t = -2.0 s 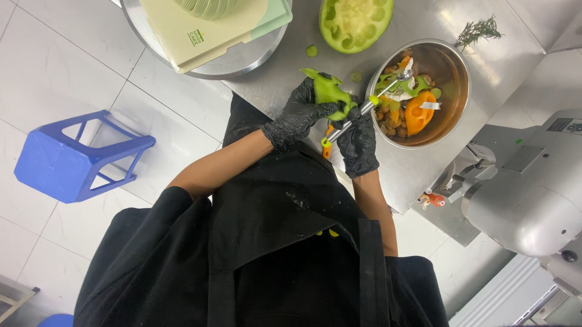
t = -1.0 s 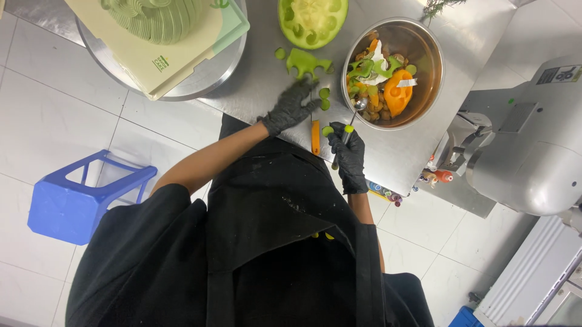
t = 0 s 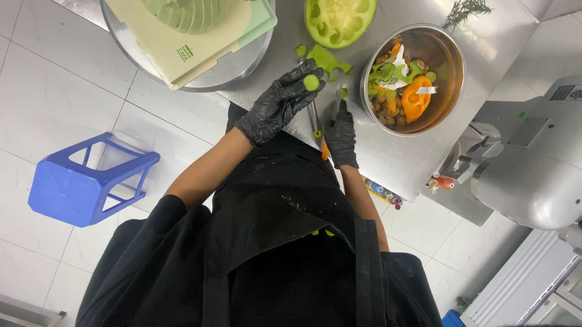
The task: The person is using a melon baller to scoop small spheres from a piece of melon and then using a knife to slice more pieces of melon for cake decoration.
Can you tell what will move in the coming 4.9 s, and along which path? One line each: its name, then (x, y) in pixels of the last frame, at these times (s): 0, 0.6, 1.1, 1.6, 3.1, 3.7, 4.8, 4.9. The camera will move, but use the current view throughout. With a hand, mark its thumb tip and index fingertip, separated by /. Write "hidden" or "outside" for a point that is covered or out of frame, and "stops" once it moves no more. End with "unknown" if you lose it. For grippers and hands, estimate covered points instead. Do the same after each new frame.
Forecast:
orange-handled knife: (332, 123) (380, 129) (376, 129) (361, 139) (374, 141) (363, 132) (388, 126) (383, 128)
small green melon round: (311, 83) (350, 108) (345, 97) (352, 108) (365, 117) (358, 125) hidden hidden
left hand: (301, 84)/(312, 64) (341, 115)/(353, 94) (343, 109)/(352, 89) (343, 122)/(349, 97) (356, 128)/(365, 107) (349, 133)/(352, 123) (295, 59)/(307, 50) (292, 67)/(305, 56)
right hand: (331, 119)/(342, 100) (377, 133)/(360, 135) (364, 132)/(366, 123) (356, 144)/(363, 113) (352, 148)/(376, 113) (353, 138)/(362, 114) (397, 116)/(384, 103) (391, 116)/(378, 103)

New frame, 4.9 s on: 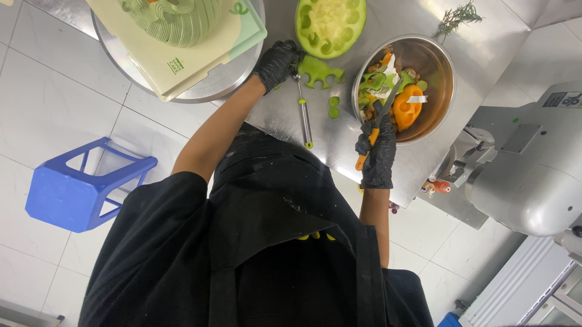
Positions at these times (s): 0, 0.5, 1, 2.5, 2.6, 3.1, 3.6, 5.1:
orange-handled knife: (378, 125) (339, 119) (345, 114) (348, 117) (349, 117) (339, 109) (352, 119) (395, 124)
small green melon round: hidden (319, 83) (341, 93) (347, 100) (349, 105) (342, 111) (346, 115) (280, 82)
left hand: (289, 68)/(302, 57) (317, 90)/(319, 67) (326, 96)/(335, 85) (339, 110)/(347, 85) (340, 114)/(347, 92) (335, 114)/(336, 113) (335, 120)/(342, 112) (334, 106)/(353, 94)
right hand: (387, 115)/(374, 103) (341, 121)/(341, 100) (343, 122)/(348, 95) (340, 127)/(353, 99) (340, 121)/(355, 92) (335, 121)/(346, 95) (346, 125)/(343, 112) (397, 119)/(391, 106)

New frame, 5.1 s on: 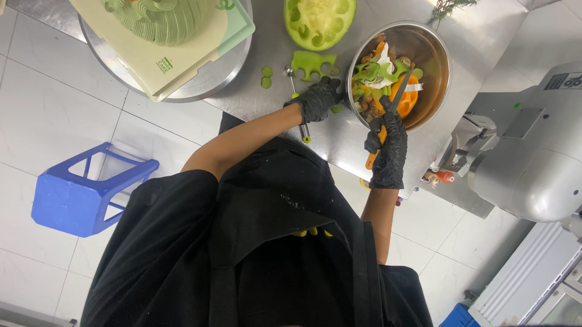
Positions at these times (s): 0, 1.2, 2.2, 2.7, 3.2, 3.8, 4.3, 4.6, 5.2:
orange-handled knife: (387, 118) (351, 119) (343, 120) (341, 120) (340, 113) (387, 108) (395, 117) (393, 119) (356, 105)
small green melon round: hidden (345, 99) (339, 97) (339, 104) (336, 106) (280, 85) (277, 88) stops
small green melon round: (334, 71) (334, 71) (334, 71) (334, 71) (334, 71) (334, 71) (334, 71) (338, 72) (350, 74)
left hand: (327, 103)/(347, 89) (334, 99)/(348, 84) (332, 113)/(340, 85) (332, 111)/(338, 91) (328, 112)/(333, 99) (281, 84)/(285, 74) (311, 76)/(319, 72) (346, 74)/(346, 70) (337, 72)/(347, 74)
right hand: (389, 113)/(383, 100) (352, 124)/(339, 129) (335, 133)/(357, 94) (331, 138)/(356, 92) (335, 116)/(344, 89) (403, 96)/(374, 92) (409, 106)/(387, 96) (408, 108)/(385, 98) (353, 106)/(362, 83)

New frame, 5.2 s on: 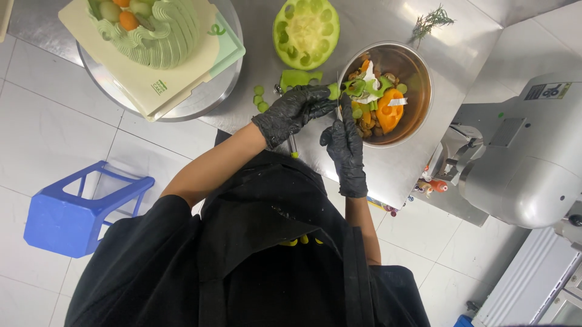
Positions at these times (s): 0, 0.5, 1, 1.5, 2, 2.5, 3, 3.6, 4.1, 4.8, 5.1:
orange-handled knife: (340, 120) (335, 129) (334, 125) (340, 131) (385, 120) (378, 122) (365, 132) (333, 129) (331, 144) (334, 140) (331, 137)
small green melon round: (333, 91) (334, 105) (336, 109) (338, 109) (287, 101) (277, 102) (268, 103) stops
small green melon round: (312, 115) (312, 115) (312, 115) (312, 115) (312, 115) (312, 115) (320, 112) (333, 107) (327, 127) stops
left hand: (321, 90)/(331, 91) (318, 112)/(324, 104) (322, 116)/(326, 104) (331, 124)/(335, 105) (284, 103)/(286, 96) (294, 104)/(298, 97) (324, 117)/(327, 113) (318, 110)/(324, 95) (321, 136)/(336, 115) (324, 145)/(329, 128) (319, 145)/(325, 126)
right hand: (337, 121)/(345, 99) (329, 137)/(347, 104) (328, 130)/(342, 103) (340, 118)/(341, 103) (394, 107)/(381, 98) (379, 112)/(377, 102) (358, 129)/(359, 116) (330, 138)/(343, 111) (334, 156)/(343, 126) (330, 151)/(341, 116) (328, 144)/(338, 115)

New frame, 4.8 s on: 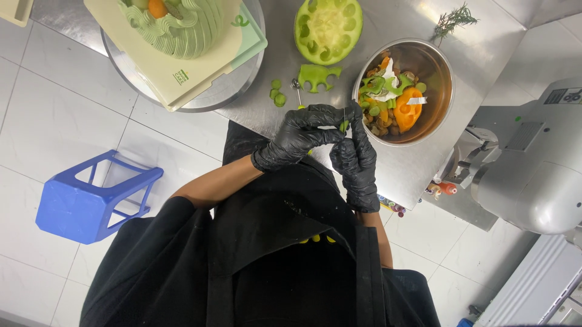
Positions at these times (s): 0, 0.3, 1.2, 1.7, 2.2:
orange-handled knife: (346, 134) (343, 131) (374, 123) (395, 94) (396, 85)
small green melon round: (344, 125) (342, 124) (321, 113) (273, 83) (273, 83)
left hand: (335, 139)/(341, 122) (331, 138)/(338, 119) (316, 117)/(323, 109) (270, 91)/(270, 75) (234, 103)/(234, 96)
right hand: (341, 145)/(354, 110) (339, 138)/(351, 109) (387, 111)/(366, 100) (397, 88)/(390, 93) (407, 73)/(392, 86)

